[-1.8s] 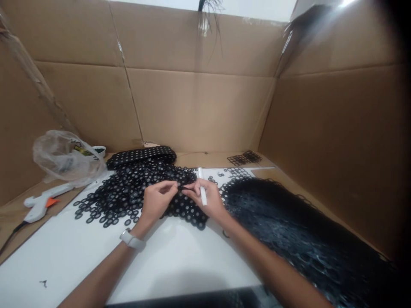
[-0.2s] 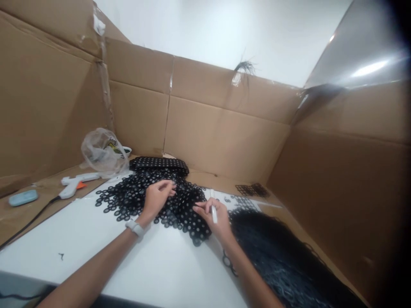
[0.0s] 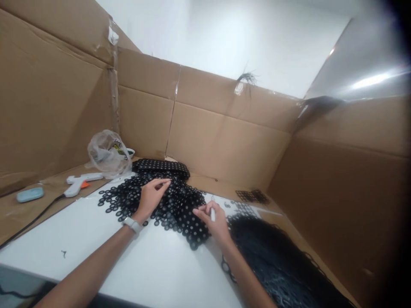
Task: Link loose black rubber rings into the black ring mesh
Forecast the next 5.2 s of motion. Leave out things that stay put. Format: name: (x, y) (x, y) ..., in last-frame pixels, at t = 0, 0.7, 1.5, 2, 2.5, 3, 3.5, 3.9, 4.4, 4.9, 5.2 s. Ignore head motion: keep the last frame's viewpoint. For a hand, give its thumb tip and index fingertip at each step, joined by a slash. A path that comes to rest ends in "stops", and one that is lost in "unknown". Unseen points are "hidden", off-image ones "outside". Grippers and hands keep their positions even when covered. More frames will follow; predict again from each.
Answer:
white pen-like tool: (213, 213) (215, 216) (219, 212) (218, 215) (217, 217) (216, 213) (217, 217) (219, 216) stops
black rubber ring mesh: (193, 222) (196, 221) (199, 214) (195, 218) (196, 216) (197, 211) (197, 216) (201, 212) (200, 213) (199, 214) (198, 216)
left hand: (169, 182)/(170, 181) (192, 206)/(195, 198) (173, 187)/(174, 187) (195, 207)/(198, 200) (184, 194)/(185, 196) (181, 192)/(179, 189) (193, 205)/(195, 201) (171, 183)/(172, 184) (190, 200)/(193, 195) (193, 205)/(197, 200) (195, 207)/(196, 205)

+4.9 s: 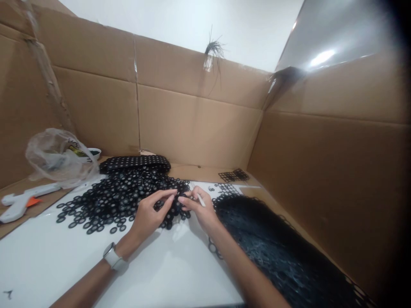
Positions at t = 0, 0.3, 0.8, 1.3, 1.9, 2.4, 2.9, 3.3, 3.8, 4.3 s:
white pen-like tool: (201, 200) (202, 202) (202, 199) (198, 197) (199, 199) (199, 202) (195, 202) (195, 201) (201, 197) (208, 194)
left hand: (173, 198)/(177, 192) (174, 200)/(177, 196) (153, 183)/(155, 184) (147, 183)/(145, 179) (175, 200)/(178, 194) (174, 201)/(178, 195) (174, 203)/(176, 200) (154, 185)/(157, 186) (174, 201)/(175, 194) (162, 191)/(161, 186)
right hand: (181, 199)/(196, 200) (179, 200)/(197, 203) (183, 198)/(199, 202) (184, 195)/(194, 201) (181, 198)/(193, 200) (182, 198)/(193, 202) (180, 204)/(192, 208) (182, 204)/(191, 205) (186, 194)/(196, 200) (195, 186)/(203, 195)

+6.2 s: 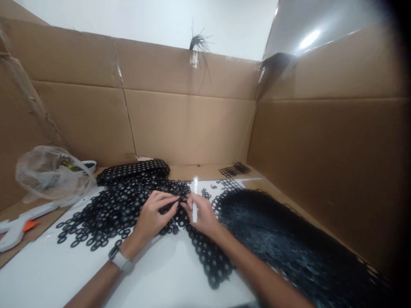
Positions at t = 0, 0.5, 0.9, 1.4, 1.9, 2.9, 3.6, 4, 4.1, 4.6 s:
white pen-like tool: (195, 201) (193, 203) (198, 202) (202, 197) (203, 199) (202, 198) (200, 199) (199, 199) stops
left hand: (176, 203)/(180, 197) (176, 202)/(178, 202) (151, 188)/(155, 190) (167, 197)/(169, 194) (180, 208)/(182, 200) (146, 187)/(147, 187) (146, 184)/(146, 186) (158, 192)/(159, 191) (168, 199)/(170, 195) (176, 204)/(179, 197)
right hand: (185, 204)/(192, 209) (186, 207)/(191, 213) (187, 204)/(195, 208) (187, 203)/(199, 199) (185, 208)/(199, 201) (183, 202)/(199, 201) (190, 204)/(197, 201) (186, 204)/(195, 202) (184, 204)/(195, 202) (181, 204)/(194, 205)

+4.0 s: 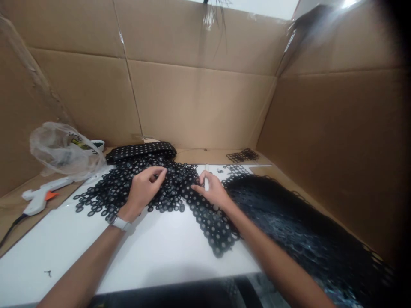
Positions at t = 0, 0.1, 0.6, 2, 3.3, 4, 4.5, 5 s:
black rubber ring mesh: (211, 222) (211, 221) (209, 219) (210, 217) (209, 213) (205, 211) (205, 211) (199, 209)
left hand: (166, 172)/(167, 172) (175, 179)/(178, 176) (184, 185)/(186, 178) (186, 189)/(189, 182) (181, 183)/(183, 179) (184, 187)/(186, 183) (160, 169)/(159, 167) (186, 187)/(188, 179)

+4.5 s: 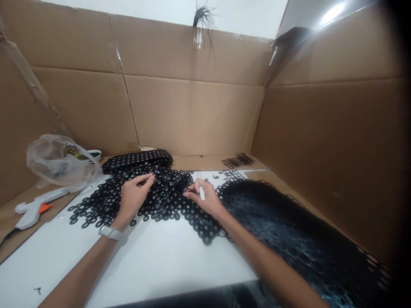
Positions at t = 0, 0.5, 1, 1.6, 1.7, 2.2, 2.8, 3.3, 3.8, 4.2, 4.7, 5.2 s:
black rubber ring mesh: (200, 218) (194, 216) (194, 216) (196, 217) (196, 217) (195, 215) (194, 217) (194, 212) (193, 212) (191, 211) (190, 208) (190, 206)
left hand: (155, 178)/(155, 176) (181, 194)/(183, 186) (177, 194)/(180, 188) (156, 180)/(157, 179) (155, 179)/(154, 177) (180, 197)/(182, 190) (179, 193)/(181, 193) (153, 176)/(152, 173) (178, 195)/(180, 190) (177, 196)/(180, 191) (164, 184)/(166, 185) (179, 194)/(180, 188)

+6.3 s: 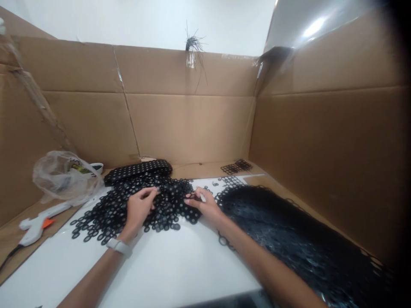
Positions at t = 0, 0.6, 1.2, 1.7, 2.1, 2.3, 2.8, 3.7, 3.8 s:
left hand: (158, 190)/(159, 191) (178, 202)/(181, 195) (159, 191)/(161, 193) (180, 203)/(182, 195) (176, 201)/(178, 199) (165, 194)/(168, 195) (178, 201)/(180, 194) (151, 186)/(154, 186) (150, 185)/(150, 182)

